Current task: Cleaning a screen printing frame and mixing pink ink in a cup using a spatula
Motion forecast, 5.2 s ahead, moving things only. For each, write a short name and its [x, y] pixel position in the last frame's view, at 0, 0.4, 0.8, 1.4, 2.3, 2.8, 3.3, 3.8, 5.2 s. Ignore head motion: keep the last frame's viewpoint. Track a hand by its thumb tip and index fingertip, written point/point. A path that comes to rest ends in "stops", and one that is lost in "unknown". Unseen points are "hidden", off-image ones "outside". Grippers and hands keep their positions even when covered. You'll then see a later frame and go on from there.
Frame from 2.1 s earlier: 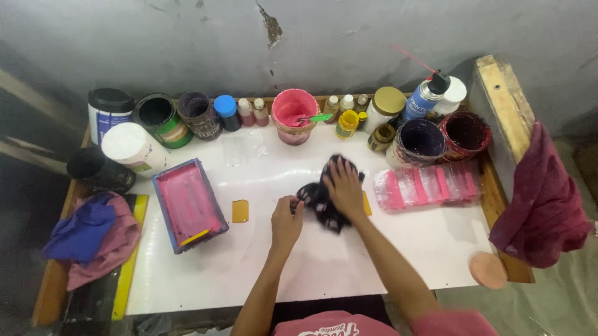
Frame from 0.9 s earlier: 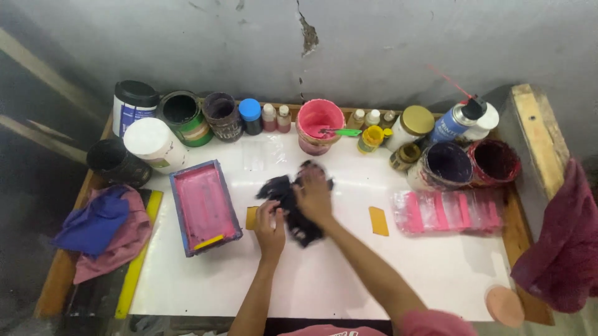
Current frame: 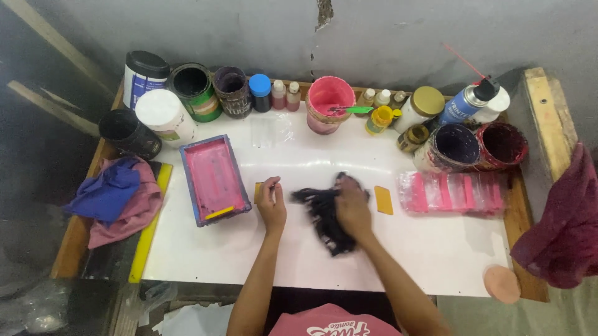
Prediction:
black patterned cloth: [331, 213] [290, 221] [316, 200] [339, 204] [301, 214] [298, 192] [308, 176] [314, 186] [412, 265]
left hand: [276, 184]/[278, 179] [272, 195]/[276, 189] [284, 196]/[285, 191] [283, 194]/[285, 188] [281, 192]/[280, 187] [284, 192]/[280, 185] [288, 192]/[281, 184] [294, 196]/[294, 190] [309, 247]/[302, 231]
right hand: [339, 195]/[341, 180] [278, 209]/[275, 192] [315, 191]/[323, 174] [341, 185]/[356, 168] [284, 211]/[284, 189] [290, 180]/[299, 162] [301, 159]/[302, 144] [301, 173]/[297, 157] [409, 250]/[428, 240]

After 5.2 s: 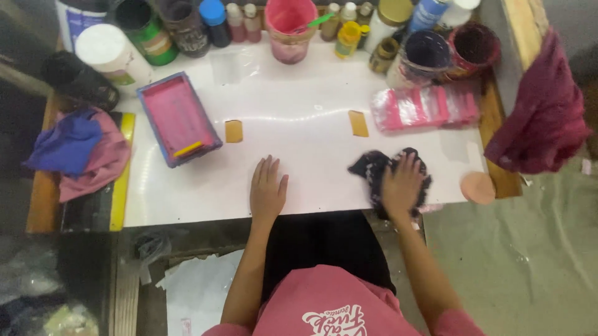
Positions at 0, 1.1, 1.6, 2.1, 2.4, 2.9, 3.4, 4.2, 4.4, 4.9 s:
black patterned cloth: [391, 182] [393, 185] [330, 139] [307, 143] [302, 106] [325, 156] [308, 162] [309, 178] [306, 185] [334, 115]
left hand: [286, 175]/[277, 161] [301, 159]/[283, 138] [291, 139]/[272, 121] [278, 150]/[259, 120] [275, 131]/[256, 120] [235, 141]/[253, 120] [267, 141]/[286, 124] [276, 134]/[283, 121] [275, 128]/[280, 117] [282, 131]/[282, 123]
right hand: [387, 168]/[404, 155] [399, 173]/[407, 158] [318, 118]/[317, 103] [290, 131]/[286, 120] [285, 86]/[289, 73] [325, 132]/[323, 124] [308, 151]/[317, 147] [305, 136]/[305, 143] [299, 148]/[306, 150] [329, 94]/[334, 76]

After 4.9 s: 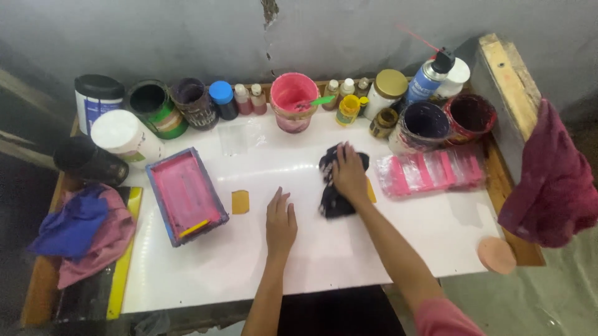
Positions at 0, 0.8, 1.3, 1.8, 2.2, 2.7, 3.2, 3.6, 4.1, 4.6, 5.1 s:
black patterned cloth: [340, 182] [312, 173] [253, 194] [297, 228] [241, 271] [281, 255] [389, 245] [414, 246] [318, 269] [320, 200] [331, 193]
left hand: [290, 204]/[289, 195] [263, 206]/[263, 196] [269, 219]/[277, 216] [241, 285]/[251, 285] [235, 296]/[246, 293] [263, 252]/[256, 241] [285, 245]/[286, 248] [290, 245]/[292, 264] [282, 244]/[281, 239] [301, 190]/[279, 179] [321, 118]/[276, 104]
right hand: [334, 162]/[338, 144] [303, 156]/[301, 140] [244, 193]/[229, 182] [286, 212]/[278, 197] [238, 292]/[223, 277] [269, 255]/[257, 239] [390, 224]/[400, 212] [419, 228]/[421, 206] [304, 273]/[296, 251] [304, 181]/[306, 161] [325, 179]/[330, 158]

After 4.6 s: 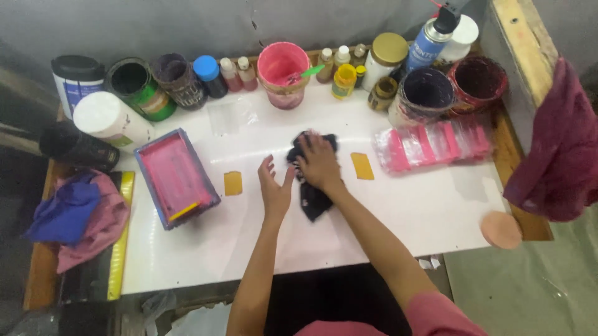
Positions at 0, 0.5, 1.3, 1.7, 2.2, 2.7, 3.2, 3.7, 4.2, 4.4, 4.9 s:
black patterned cloth: [314, 177] [325, 169] [339, 232] [384, 228] [390, 230] stops
pink ink cup: [284, 75] [283, 71] [287, 191] [302, 213] [314, 220] [313, 228] [324, 227] [324, 227] [313, 221] [299, 224] [305, 221]
green-handled spatula: [306, 74] [306, 74] [306, 74] [306, 74] [344, 229] [344, 246] [342, 234] [352, 253] [352, 223] [356, 219] [349, 239]
left hand: [292, 168]/[270, 157] [314, 90]/[264, 77] [322, 202]/[271, 182] [325, 218]/[282, 203] [334, 227]/[288, 204] [332, 238]/[288, 210] [332, 234]/[301, 208] [321, 230]/[305, 209] [329, 224]/[286, 206] [331, 230]/[277, 202] [330, 233]/[279, 201]
right hand: [297, 158]/[300, 137] [319, 155]/[323, 133] [319, 221]/[322, 196] [379, 207]/[388, 192] [339, 254]/[344, 243] [342, 268]/[341, 262] [349, 257]/[345, 253] [342, 269]/[345, 259] [375, 233]/[365, 231] [393, 241]/[380, 235] [371, 268]/[365, 259]

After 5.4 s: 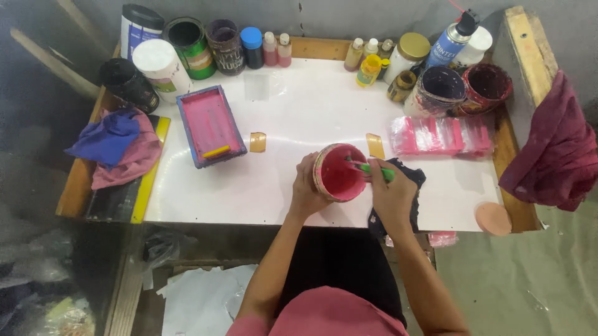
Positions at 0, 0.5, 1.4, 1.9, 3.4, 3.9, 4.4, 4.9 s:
pink ink cup: [339, 174] [338, 175] [341, 180] [341, 180] [335, 124] [334, 125] [332, 121] [323, 112]
green-handled spatula: [366, 168] [370, 171] [345, 192] [353, 208] [342, 155] [346, 152] [352, 147] [362, 133]
left hand: [349, 196]/[318, 155] [351, 199]/[319, 154] [346, 205]/[321, 160] [347, 196]/[324, 161] [331, 127]/[321, 107] [334, 135]/[318, 109] [343, 135]/[315, 103] [342, 128]/[306, 94]
right hand: [373, 161]/[372, 164] [370, 170]/[372, 169] [342, 195]/[340, 191] [357, 220]/[354, 212] [336, 156]/[337, 152] [346, 152]/[342, 153] [366, 155]/[362, 150] [390, 153]/[382, 146]

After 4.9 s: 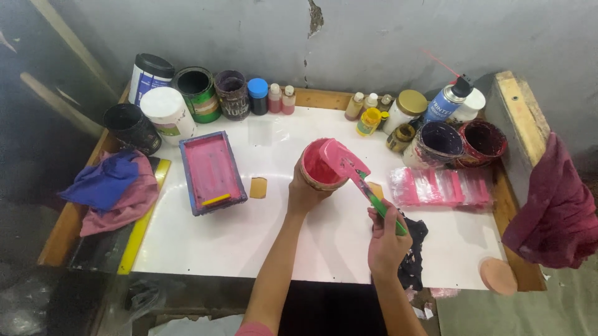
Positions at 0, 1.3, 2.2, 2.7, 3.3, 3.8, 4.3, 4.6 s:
pink ink cup: [325, 165] [343, 182] [340, 183] [344, 187] [339, 183] stops
green-handled spatula: [364, 189] [355, 202] [342, 204] [365, 174] [365, 183] [353, 187] [351, 200] [360, 194]
left hand: [344, 182]/[309, 148] [348, 196]/[328, 158] [345, 198]/[325, 158] [349, 211]/[336, 159] [347, 206]/[325, 156] [347, 199]/[322, 158] [348, 194]/[325, 160] [349, 195]/[329, 160]
right hand: [393, 210]/[385, 202] [353, 213]/[351, 206] [345, 212]/[339, 208] [363, 171]/[364, 168] [367, 191]/[363, 184] [355, 197]/[349, 189] [351, 207]/[348, 201] [359, 203]/[357, 196]

